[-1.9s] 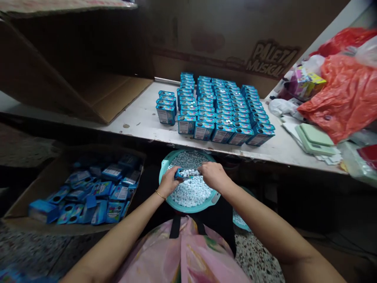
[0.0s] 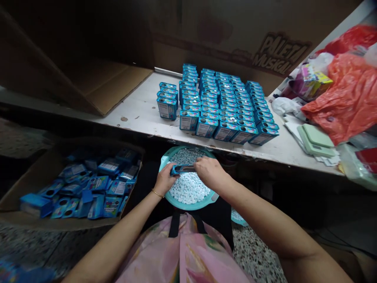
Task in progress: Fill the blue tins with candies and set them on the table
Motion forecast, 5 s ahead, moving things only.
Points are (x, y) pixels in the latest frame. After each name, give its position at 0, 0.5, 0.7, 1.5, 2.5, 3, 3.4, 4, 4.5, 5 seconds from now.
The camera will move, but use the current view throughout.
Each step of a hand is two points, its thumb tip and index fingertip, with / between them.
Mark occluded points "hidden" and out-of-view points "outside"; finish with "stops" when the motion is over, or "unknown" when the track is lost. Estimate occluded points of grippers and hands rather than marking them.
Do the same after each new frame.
long metal scoop: (188, 168) (184, 178) (187, 181) (186, 171) (182, 179) (189, 172) (186, 172) (196, 169) (191, 168) (196, 173)
blue candy tin: (176, 170) (166, 165) (164, 163) (175, 172) (160, 166) (173, 172) (175, 173) (177, 170) (172, 168) (165, 114)
left hand: (178, 175)/(177, 165) (170, 170)/(163, 162) (169, 169)/(161, 162) (178, 176)/(178, 166) (165, 172)/(158, 164) (178, 176)/(175, 167) (178, 178)/(177, 168) (185, 176)/(178, 166) (178, 173)/(172, 164) (165, 118)/(156, 109)
right hand: (202, 168)/(200, 171) (192, 183)/(186, 182) (198, 181)/(191, 180) (200, 171)/(197, 174) (193, 181)/(188, 180) (205, 174)/(199, 176) (198, 172)/(197, 175) (210, 173)/(204, 171) (209, 170)/(201, 168) (208, 176)/(202, 175)

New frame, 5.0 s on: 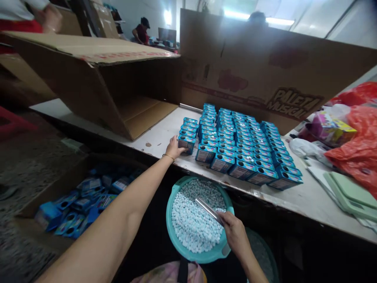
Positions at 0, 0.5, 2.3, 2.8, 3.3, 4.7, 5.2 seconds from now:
pair of blue candy tins: hidden hidden (194, 203) (181, 198) (180, 196) (180, 198) (188, 200)
left hand: (186, 148)/(179, 138) (135, 215)/(134, 205) (191, 200)/(188, 195) (179, 197)/(175, 193) (176, 196)/(173, 193) (175, 198)/(173, 196) (185, 200)/(182, 198)
right hand: (223, 218)/(215, 215) (222, 228)/(214, 220) (222, 218)/(216, 218) (220, 220)/(215, 220) unknown

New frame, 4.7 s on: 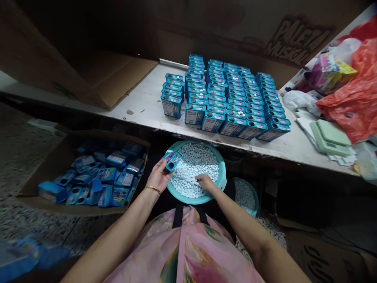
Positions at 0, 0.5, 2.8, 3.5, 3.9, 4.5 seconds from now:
long metal scoop: hidden (197, 172) (190, 176) (197, 170) (193, 170) (202, 172)
pair of blue candy tins: (171, 161) (180, 162) (170, 160) (178, 162) stops
left hand: (167, 162)/(164, 160) (177, 163)/(174, 161) (169, 161)/(165, 160) (178, 161)/(174, 160) stops

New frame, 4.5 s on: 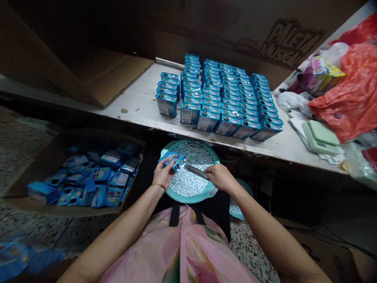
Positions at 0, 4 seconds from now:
right hand: (209, 175)/(205, 177) (202, 180)/(199, 178)

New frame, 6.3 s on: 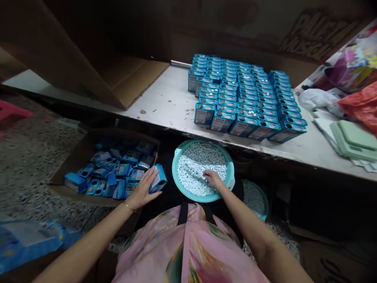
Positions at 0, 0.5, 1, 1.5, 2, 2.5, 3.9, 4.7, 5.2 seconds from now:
long metal scoop: (197, 172) (209, 166) (206, 165) (214, 164) (194, 176) (205, 165) (205, 165) (203, 161) (201, 161)
blue candy tin: (158, 178) (183, 167) (189, 165) (185, 163) (176, 161) (185, 162) (182, 160) (187, 160) (179, 159)
left hand: (158, 192)/(158, 171) (183, 174)/(182, 163) (191, 172)/(192, 163) (184, 169)/(184, 159) (176, 164)/(175, 157) (187, 167)/(187, 157) (182, 165)/(182, 156) (187, 165)/(188, 155) (180, 164)/(179, 155)
right hand: (206, 176)/(202, 176) (222, 173)/(217, 171) (220, 167)/(218, 170) (225, 169)/(221, 169) (204, 180)/(198, 178) (217, 168)/(213, 171) (217, 170)/(210, 169) (217, 163)/(214, 166) unknown

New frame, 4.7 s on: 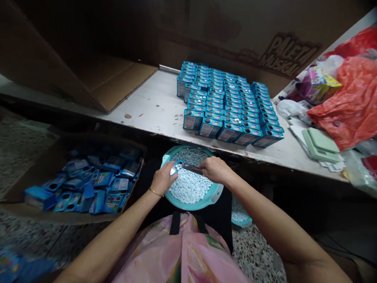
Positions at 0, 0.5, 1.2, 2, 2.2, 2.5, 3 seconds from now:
long metal scoop: (192, 168) (190, 169) (188, 169) (194, 167) (197, 170) (204, 175) (197, 182)
blue candy tin: (176, 167) (168, 167) (172, 171) (175, 168) (174, 166) (171, 169) (150, 120)
left hand: (176, 173)/(177, 163) (169, 172)/(168, 162) (174, 174)/(174, 164) (174, 173)/(175, 163) (173, 173)/(174, 162) (170, 177)/(175, 167) (155, 123)/(146, 113)

